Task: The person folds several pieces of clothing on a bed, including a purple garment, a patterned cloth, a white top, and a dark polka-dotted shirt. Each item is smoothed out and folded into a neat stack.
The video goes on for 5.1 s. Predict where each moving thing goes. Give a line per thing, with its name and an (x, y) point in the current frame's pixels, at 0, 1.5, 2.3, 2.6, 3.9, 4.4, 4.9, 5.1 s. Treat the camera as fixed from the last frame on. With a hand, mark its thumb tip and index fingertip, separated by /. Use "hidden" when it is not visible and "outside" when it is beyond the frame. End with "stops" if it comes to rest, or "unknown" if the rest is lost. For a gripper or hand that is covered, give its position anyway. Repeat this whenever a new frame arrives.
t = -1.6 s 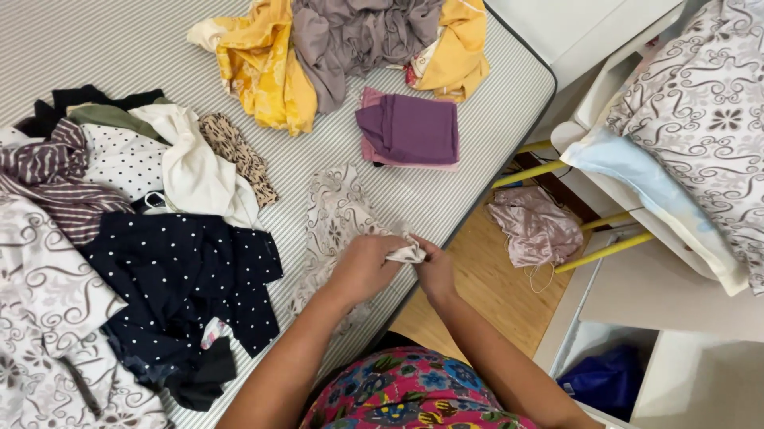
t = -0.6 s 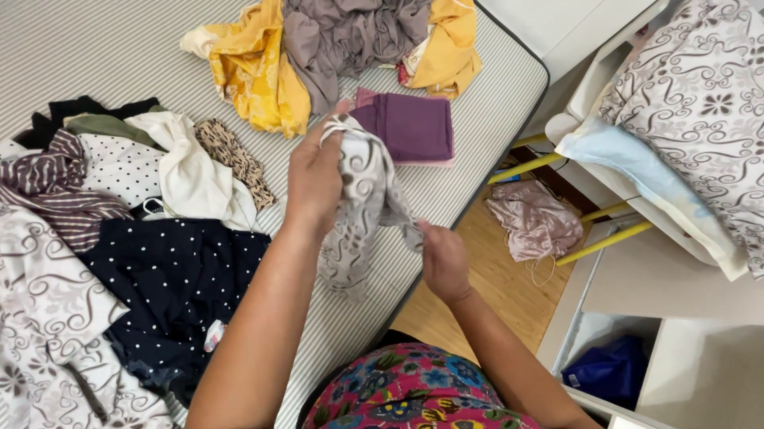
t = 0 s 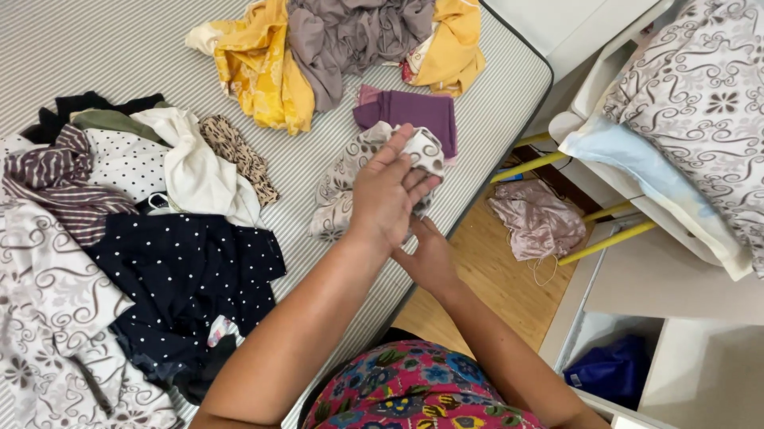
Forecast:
white cloth with brown swirl pattern: (352, 176) (406, 206) (411, 198) (371, 219) (410, 162) (407, 177) (412, 160) (430, 114)
left hand: (408, 159)/(412, 128) (403, 151)/(378, 115) (417, 165)/(404, 121) (326, 149)/(338, 114) (283, 107)/(288, 82) (282, 116)/(287, 101) (308, 75)/(317, 54) (295, 43)/outside
right hand: (391, 247)/(403, 218) (425, 226)/(439, 212) (409, 235)/(412, 229) (430, 238)/(437, 233) (532, 181)/(537, 174) (527, 180)/(536, 171) (541, 146)/(545, 137) (591, 139)/(596, 140)

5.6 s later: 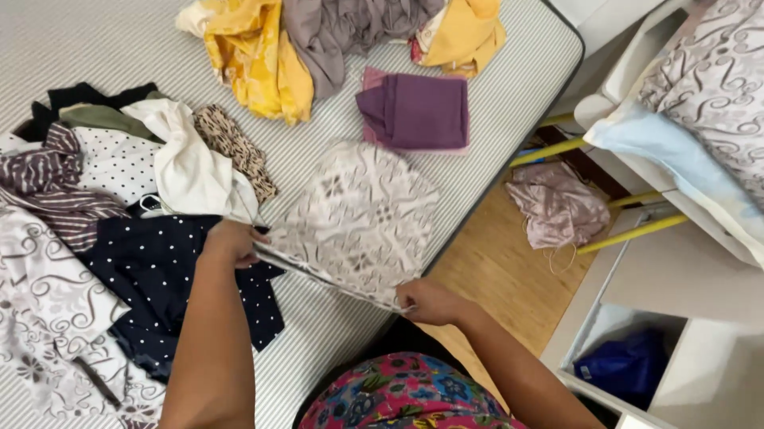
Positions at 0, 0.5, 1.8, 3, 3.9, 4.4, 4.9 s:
white cloth with brown swirl pattern: (356, 224) (364, 240) (376, 242) (367, 228) (366, 226) (349, 186) (346, 193)
left hand: (252, 248)/(267, 242) (285, 226)/(280, 226) (338, 203)/(328, 202) (361, 226)/(343, 210) (332, 229)/(320, 218) (304, 177)/(294, 166) (366, 223)/(344, 202)
right hand: (408, 315)/(411, 306) (425, 295)/(427, 288) (439, 244)/(438, 242) (372, 226)/(359, 203) (347, 185)/(339, 179) (355, 141)/(355, 122) (359, 209)/(353, 182)

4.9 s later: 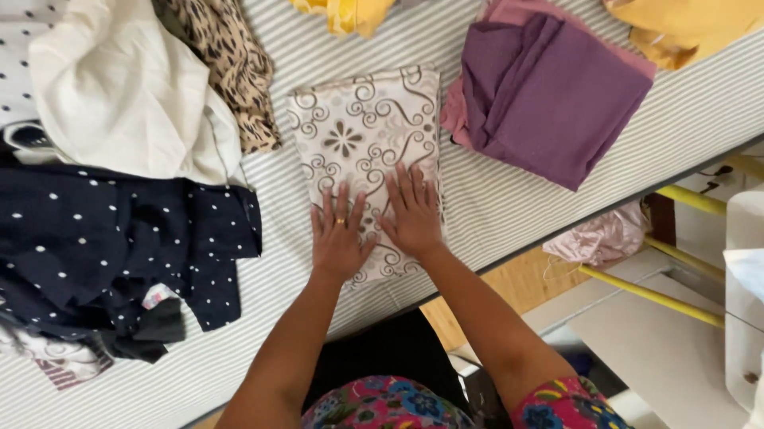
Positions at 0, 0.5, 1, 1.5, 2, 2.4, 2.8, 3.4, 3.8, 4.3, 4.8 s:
white cloth with brown swirl pattern: (368, 167) (368, 167) (368, 167) (368, 167) (368, 167) (368, 167) (368, 167) (401, 261) (404, 230) (409, 251) (399, 241)
left hand: (377, 240)/(361, 195) (374, 299)/(367, 251) (369, 289)/(368, 258) (341, 277)/(348, 246) (340, 297)/(353, 258) (367, 265)/(370, 242) (372, 261)/(375, 238) (362, 310)/(364, 302) (358, 233)/(346, 219) (374, 245)/(377, 233) (358, 238)/(348, 221)
right hand: (378, 217)/(389, 174) (392, 302)/(384, 259) (400, 275)/(391, 258) (402, 272)/(389, 246) (432, 281)/(412, 259) (411, 259)/(409, 234) (434, 259)/(423, 239) (443, 308)/(437, 296) (461, 243)/(453, 231) (452, 287)/(443, 260) (443, 242)/(453, 222)

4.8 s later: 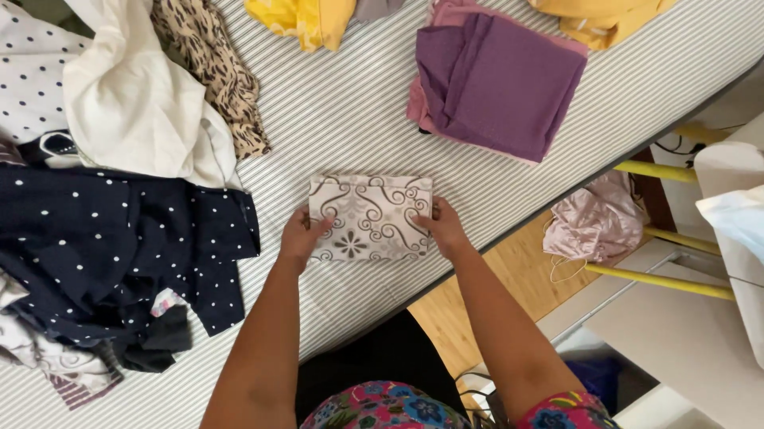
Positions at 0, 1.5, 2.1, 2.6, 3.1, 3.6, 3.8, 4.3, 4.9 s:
white cloth with brown swirl pattern: (370, 218) (366, 210) (366, 210) (366, 210) (368, 245) (397, 333) (427, 334) (562, 123) (499, 106)
left hand: (331, 218)/(321, 206) (364, 235)/(368, 214) (362, 209)/(353, 178) (359, 214)/(345, 165) (330, 224)/(329, 213) (349, 283)/(351, 269) (373, 281)/(372, 265) (495, 98)/(518, 69) (428, 149)/(446, 112)
right hand: (414, 218)/(422, 200) (371, 238)/(375, 209) (370, 211)/(388, 182) (364, 219)/(370, 180) (407, 239)/(402, 217) (449, 337)/(437, 317) (484, 337)/(469, 311) (607, 177)/(606, 139) (495, 184)/(503, 144)

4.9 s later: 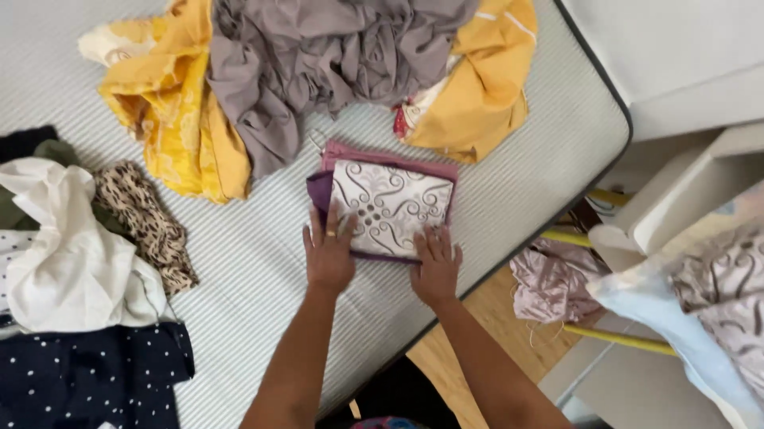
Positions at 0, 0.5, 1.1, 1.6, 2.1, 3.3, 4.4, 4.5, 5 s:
white cloth with brown swirl pattern: (389, 210) (406, 166) stops
white top: (78, 256) (78, 256) (78, 256) (78, 256) (78, 256) (191, 281) (259, 420) (251, 425) outside
left hand: (343, 250)/(353, 217) (401, 234)/(388, 199) (379, 255)/(369, 222) (273, 281)/(256, 249) (127, 301)/(92, 271) (280, 346)/(285, 334) outside outside outside
right hand: (418, 267)/(417, 231) (400, 226)/(415, 194) (387, 238)/(401, 209) (290, 283)/(278, 252) (150, 298)/(123, 272) (230, 321)/(226, 298) (392, 402)/(384, 386) (399, 421)/(395, 403) outside

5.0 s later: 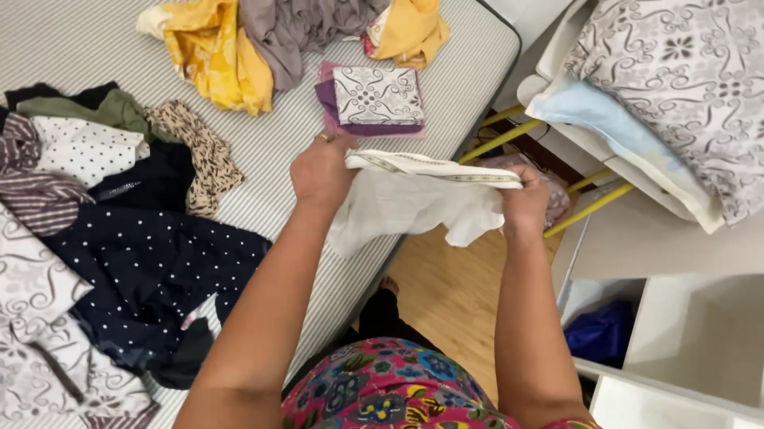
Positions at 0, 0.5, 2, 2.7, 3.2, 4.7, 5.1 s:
white top: (418, 197) (427, 208) (373, 186) (373, 195) (381, 211) (369, 189) (359, 177)
left hand: (352, 168)/(354, 147) (349, 202)/(350, 173) (393, 165)/(399, 150) (386, 174)/(390, 170) (410, 194)/(403, 190) (389, 160)/(384, 162) (372, 137)/(364, 136)
right hand: (494, 176)/(498, 177) (527, 172)/(527, 155) (398, 166)/(395, 144) (401, 188)/(392, 170) (414, 168)/(411, 158) (395, 168)/(397, 178) (379, 189)/(376, 189)

